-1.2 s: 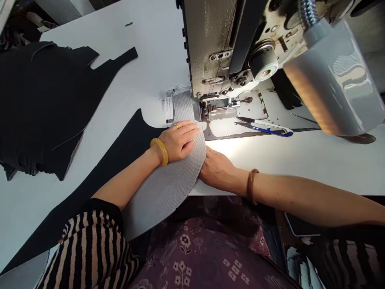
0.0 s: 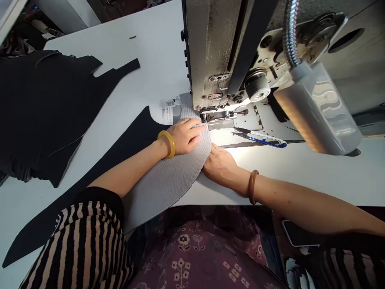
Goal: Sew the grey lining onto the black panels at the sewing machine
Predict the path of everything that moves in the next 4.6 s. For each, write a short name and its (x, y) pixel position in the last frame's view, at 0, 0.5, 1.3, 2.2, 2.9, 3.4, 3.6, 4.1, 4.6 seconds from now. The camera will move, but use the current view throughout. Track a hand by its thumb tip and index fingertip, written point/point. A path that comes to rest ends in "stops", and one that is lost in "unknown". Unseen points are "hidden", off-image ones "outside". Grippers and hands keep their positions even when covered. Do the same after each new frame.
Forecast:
black panel with grey lining and red piping: (144, 177) (150, 171) (149, 157) (152, 159) (157, 163) (156, 169) (157, 170) (161, 169) (164, 166)
left hand: (198, 135)/(205, 128) (198, 136)/(205, 129) (203, 156)/(203, 148) (191, 159)/(200, 149) (192, 151)/(198, 143) (186, 158)/(198, 142) (188, 157)/(199, 142) (194, 153)/(201, 138) (199, 149)/(201, 145)
right hand: (201, 157)/(195, 154) (201, 156)/(197, 156) (197, 166)/(195, 169) (194, 158)/(192, 158) (201, 158)/(189, 154) (197, 163)/(190, 155) (198, 162)/(191, 153) (199, 166)/(192, 153) (200, 169)/(193, 157)

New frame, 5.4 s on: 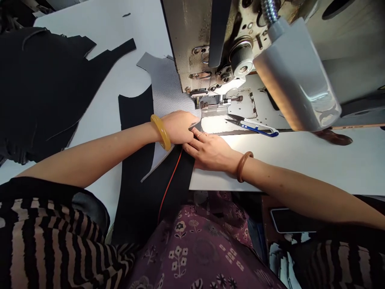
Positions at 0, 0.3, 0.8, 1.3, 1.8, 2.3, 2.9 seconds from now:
black panel with grey lining and red piping: (158, 149) (157, 147) (158, 130) (161, 126) (161, 122) (160, 117) (161, 113)
right hand: (189, 160)/(182, 147) (191, 158)/(181, 148) (189, 175)/(181, 157) (186, 176)/(182, 160) (184, 168)/(181, 157) (184, 166)/(181, 155) (186, 156)/(179, 147)

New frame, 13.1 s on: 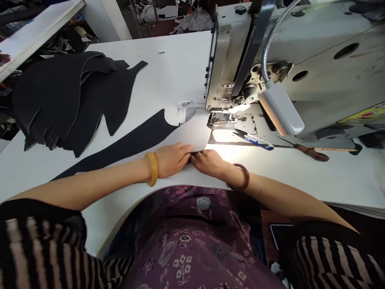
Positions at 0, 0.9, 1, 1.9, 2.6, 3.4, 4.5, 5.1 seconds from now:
black panel with grey lining and red piping: (147, 149) (153, 158) (154, 158) (154, 160) (157, 163) (161, 158) (166, 150) (168, 145)
right hand: (196, 158)/(194, 158) (194, 162)/(193, 161) (195, 161)/(194, 160) (197, 160)/(193, 157) (207, 154)/(204, 156) (207, 149)/(206, 151) (202, 160)/(196, 162) (203, 155)/(199, 157)

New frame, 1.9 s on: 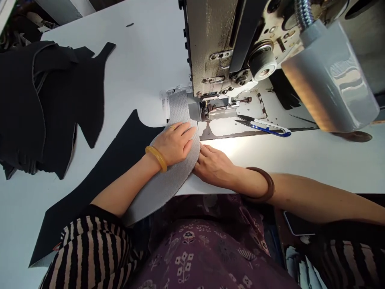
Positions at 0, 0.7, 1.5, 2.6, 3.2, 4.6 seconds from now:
black panel with grey lining and red piping: (141, 173) (147, 174) (151, 167) (153, 158) (156, 150) (159, 159)
left hand: (189, 139)/(194, 130) (196, 133)/(201, 127) (199, 127)/(203, 123) (196, 153)/(202, 141) (202, 138)/(199, 135) (188, 151)/(197, 139)
right hand: (194, 161)/(189, 158) (205, 152)/(202, 154) (205, 146)/(203, 147) (200, 161)/(194, 163) (200, 155)/(196, 156) (201, 161)/(187, 155)

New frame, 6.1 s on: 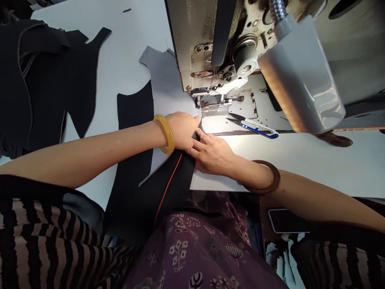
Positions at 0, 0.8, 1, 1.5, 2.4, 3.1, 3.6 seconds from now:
black panel with grey lining and red piping: (156, 151) (158, 135) (159, 130) (161, 124) (161, 115) (160, 110) (164, 110)
left hand: (188, 138)/(196, 122) (189, 133)/(192, 129) (188, 134)/(192, 126) (191, 135)/(192, 138) (188, 123)/(186, 132) (189, 117)/(192, 117) (188, 114)/(192, 115)
right hand: (194, 160)/(181, 145) (196, 168)/(182, 147) (190, 168)/(183, 150) (188, 165)/(182, 153) (184, 167)/(183, 150) (185, 159)/(183, 146) (186, 153)/(182, 143)

